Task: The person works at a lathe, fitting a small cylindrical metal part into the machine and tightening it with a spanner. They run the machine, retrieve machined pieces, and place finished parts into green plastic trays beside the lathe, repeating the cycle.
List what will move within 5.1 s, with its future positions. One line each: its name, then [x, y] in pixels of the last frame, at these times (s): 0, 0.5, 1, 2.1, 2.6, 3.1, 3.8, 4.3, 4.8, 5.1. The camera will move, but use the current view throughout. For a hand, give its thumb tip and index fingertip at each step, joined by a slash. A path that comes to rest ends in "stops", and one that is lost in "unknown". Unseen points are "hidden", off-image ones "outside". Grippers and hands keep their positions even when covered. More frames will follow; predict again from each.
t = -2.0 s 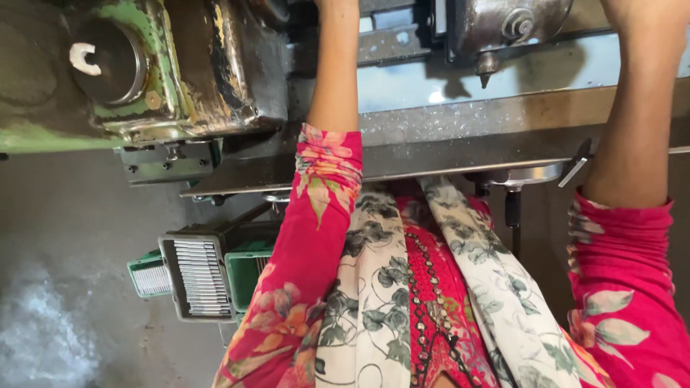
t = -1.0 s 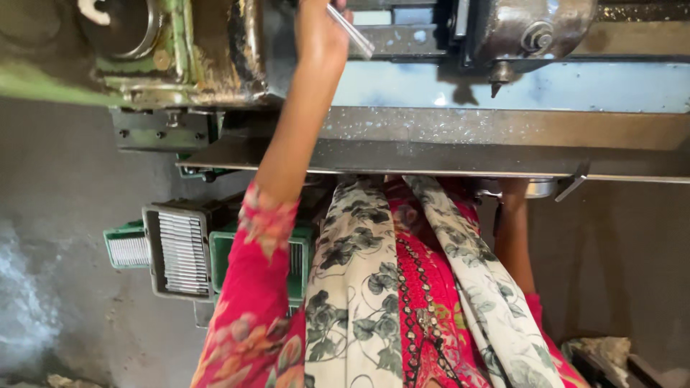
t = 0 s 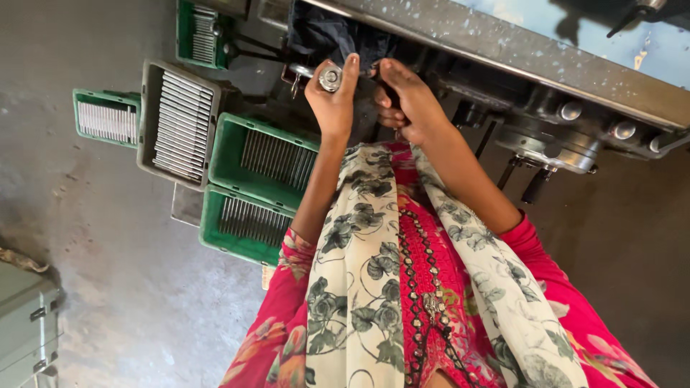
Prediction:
shiny steel rod: [330, 79] [323, 109] [351, 125] hidden hidden hidden hidden hidden hidden hidden
shiny steel rod: hidden hidden hidden hidden hidden hidden [367, 144] [380, 148] [381, 139] [382, 134]
round metal clamping collar: [331, 78] [358, 127] [339, 93] [487, 172] [486, 158] [474, 159] [375, 105] [381, 126] stops
small metal spanner key: [373, 73] hidden hidden [507, 174] [505, 156] [495, 157] [402, 110] [411, 137] [414, 128] [415, 124]
left hand: [351, 58]/[345, 83] [372, 101]/[350, 120] [366, 88]/[361, 98] [310, 169]/[297, 153] unknown
right hand: [387, 60]/[378, 76] [383, 90]/[383, 111] [370, 95]/[375, 96] [505, 179]/[512, 175] [502, 159]/[507, 156] [488, 160]/[491, 155] [401, 110]/[404, 106] [418, 142]/[419, 134] [419, 167]/[433, 181] [429, 123]/[424, 140]

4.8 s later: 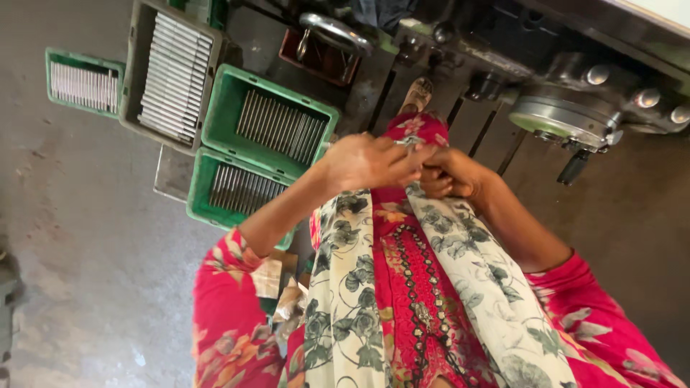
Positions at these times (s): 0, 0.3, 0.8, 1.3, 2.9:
shiny steel rod: [385, 110] [387, 105] [375, 120] [442, 53] outside
round metal clamping collar: [388, 97] [389, 98] [374, 79] [454, 31] outside
small metal spanner key: [417, 105] [417, 103] [411, 82] [487, 44] hidden
left hand: [416, 176]/[430, 148] [395, 100]/[396, 82] [380, 74]/[385, 80] [472, 40]/[456, 59] outside
right hand: [421, 149]/[435, 164] [432, 103]/[426, 121] [409, 95]/[412, 74] [482, 61]/[506, 46] outside

